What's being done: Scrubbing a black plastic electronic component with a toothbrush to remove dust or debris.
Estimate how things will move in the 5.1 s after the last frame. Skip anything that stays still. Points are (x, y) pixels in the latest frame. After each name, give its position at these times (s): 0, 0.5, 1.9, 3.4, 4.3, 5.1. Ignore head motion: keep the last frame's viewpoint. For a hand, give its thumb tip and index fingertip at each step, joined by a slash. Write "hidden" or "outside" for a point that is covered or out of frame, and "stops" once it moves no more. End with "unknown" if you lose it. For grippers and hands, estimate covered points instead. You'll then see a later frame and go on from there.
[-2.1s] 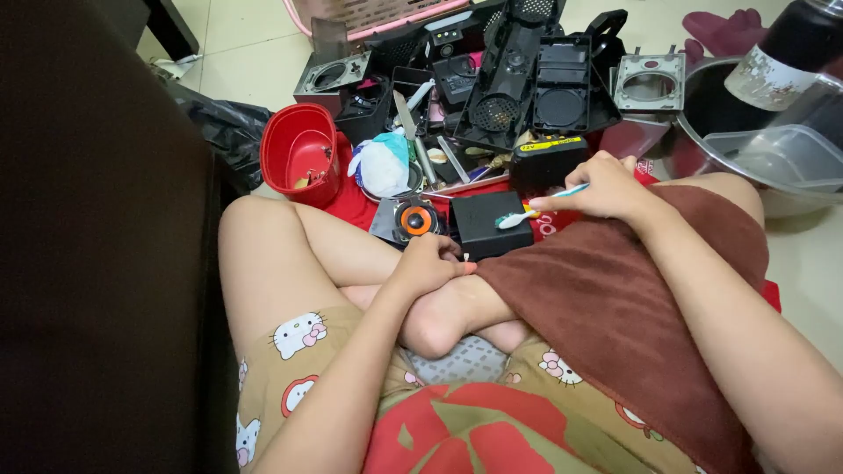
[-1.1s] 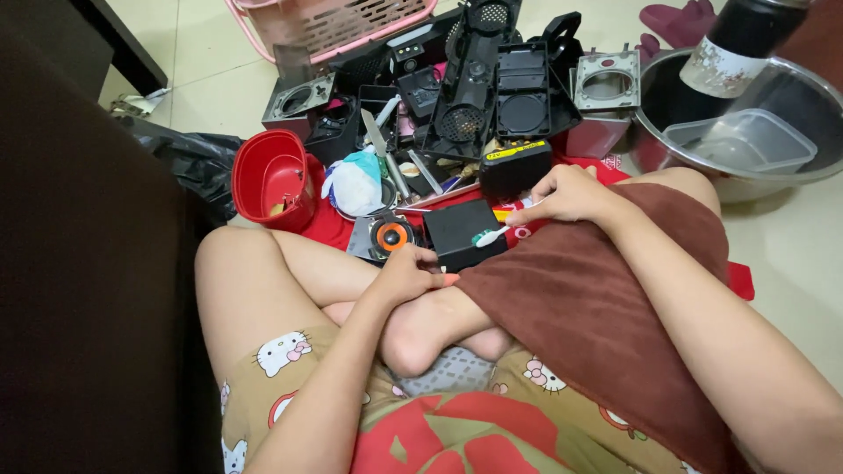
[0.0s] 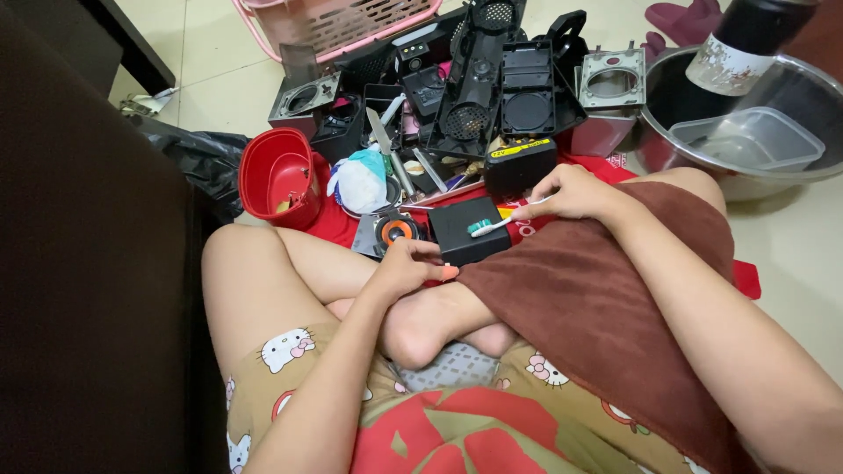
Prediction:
white and teal toothbrush: (515, 217) (512, 217) (506, 217) (507, 198) (499, 217) (510, 224)
right hand: (517, 220)/(530, 215) (517, 219)/(530, 216) (509, 219)/(525, 221) (504, 196)/(535, 207) (491, 222)/(526, 210) (513, 227)/(536, 218)

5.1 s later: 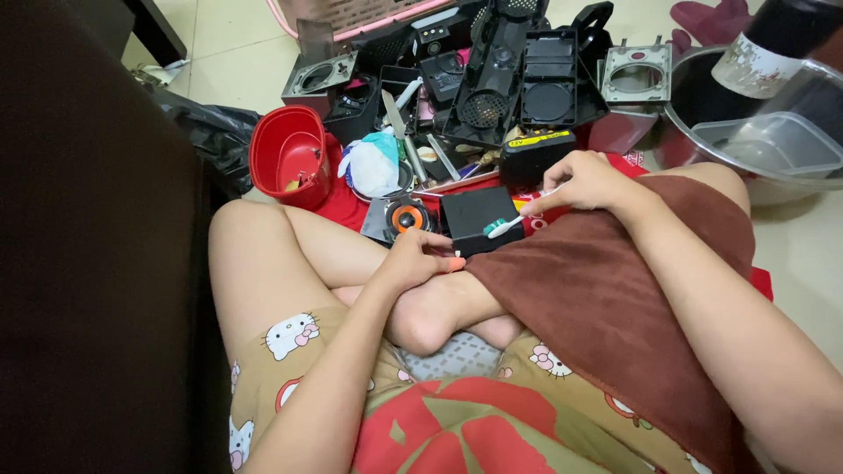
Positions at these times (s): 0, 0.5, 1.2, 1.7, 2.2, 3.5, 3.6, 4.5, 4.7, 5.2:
right hand: (529, 216)/(553, 208) (508, 213)/(541, 206) (524, 217)/(549, 210) (531, 206)/(557, 203) (530, 209)/(555, 209) (534, 211)/(558, 210) (534, 210)/(557, 210) (533, 211)/(556, 212) (534, 211)/(558, 212) (533, 222)/(555, 218)

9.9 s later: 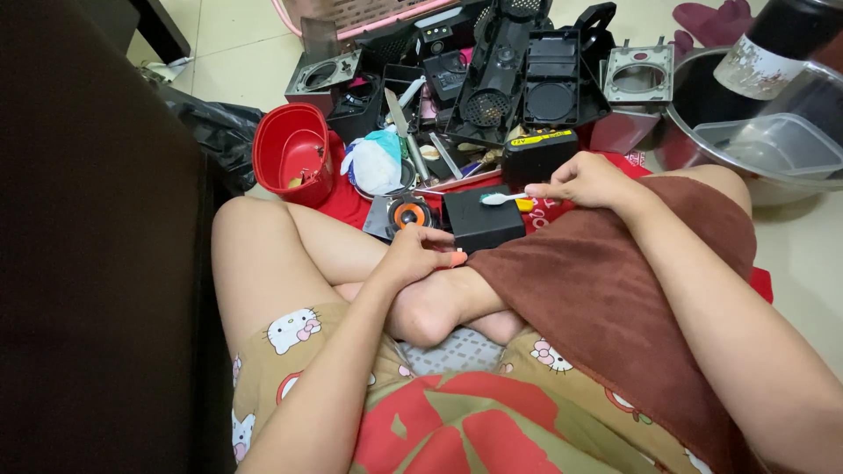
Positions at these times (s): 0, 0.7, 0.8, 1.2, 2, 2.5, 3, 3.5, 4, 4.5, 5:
white and teal toothbrush: (528, 195) (524, 184) (522, 187) (521, 184) (505, 191) (509, 179) (517, 183) (516, 200) (523, 180) (515, 200) (518, 182)
left hand: (463, 261)/(458, 242) (468, 258)/(460, 241) (466, 256)/(460, 242) (472, 277)/(468, 264) (468, 275)/(464, 266) (467, 271)/(465, 265) (468, 269)/(463, 254) stops
right hand: (532, 196)/(554, 206) (529, 188)/(547, 197) (531, 192)/(549, 201) (525, 188)/(547, 198) (496, 197)/(540, 202) (502, 185)/(542, 190) (514, 186)/(548, 195) (514, 208)/(544, 209) (520, 184)/(553, 194) (513, 209)/(540, 208) (518, 192)/(545, 196)

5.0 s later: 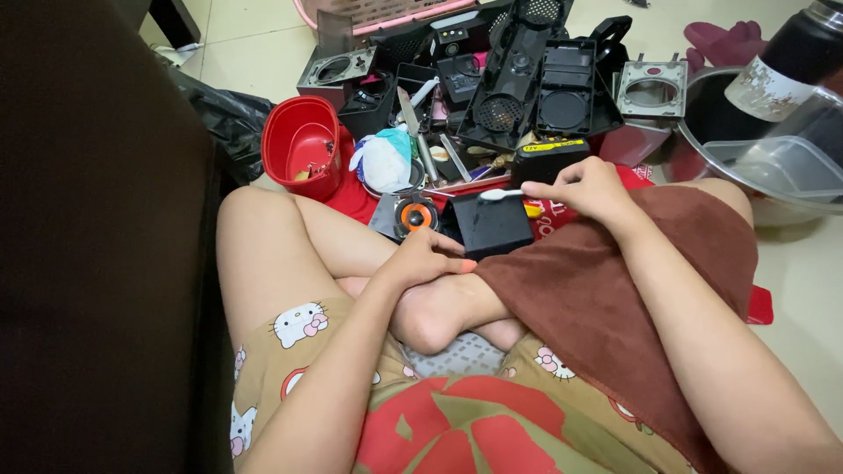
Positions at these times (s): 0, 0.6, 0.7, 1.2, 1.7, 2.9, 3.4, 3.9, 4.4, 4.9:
white and teal toothbrush: (527, 191) (529, 187) (525, 190) (522, 202) (522, 203) (523, 200) (525, 198) (503, 199) stops
left hand: (471, 271)/(465, 253) (473, 270)/(466, 254) (473, 270)/(466, 253) (471, 270)/(464, 252) (471, 270)/(465, 253) (472, 270)/(467, 253) (471, 273)/(468, 258) (467, 271)/(466, 271) (462, 275)/(458, 278) (464, 273)/(462, 270)
right hand: (526, 200)/(553, 206) (532, 192)/(557, 201) (526, 195)/(550, 203) (522, 207)/(546, 212) (521, 208)/(543, 211) (523, 203)/(546, 210) (524, 204)/(551, 209) (500, 203)/(529, 205) stops

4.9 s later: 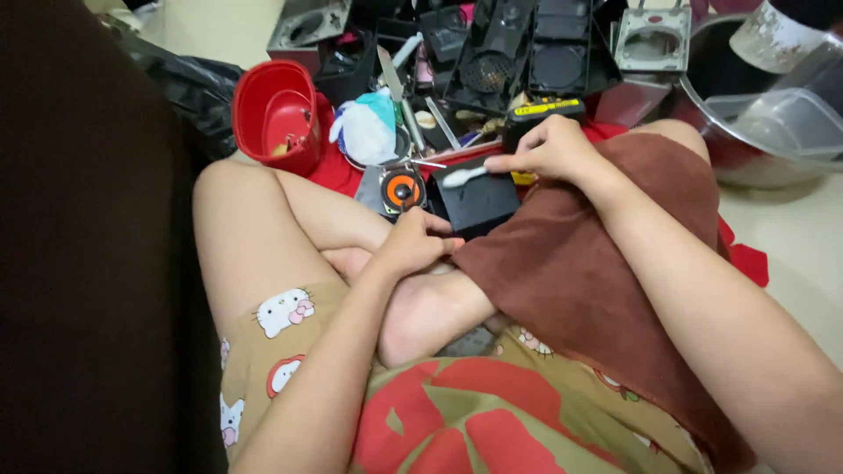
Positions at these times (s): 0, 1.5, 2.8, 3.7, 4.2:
white and teal toothbrush: (490, 167) (533, 147) (526, 149) (542, 173) (544, 192)
right hand: (492, 171)/(523, 171) (536, 150)/(559, 155) (530, 155)/(552, 158) (545, 179)/(565, 169) (545, 197)/(562, 177)

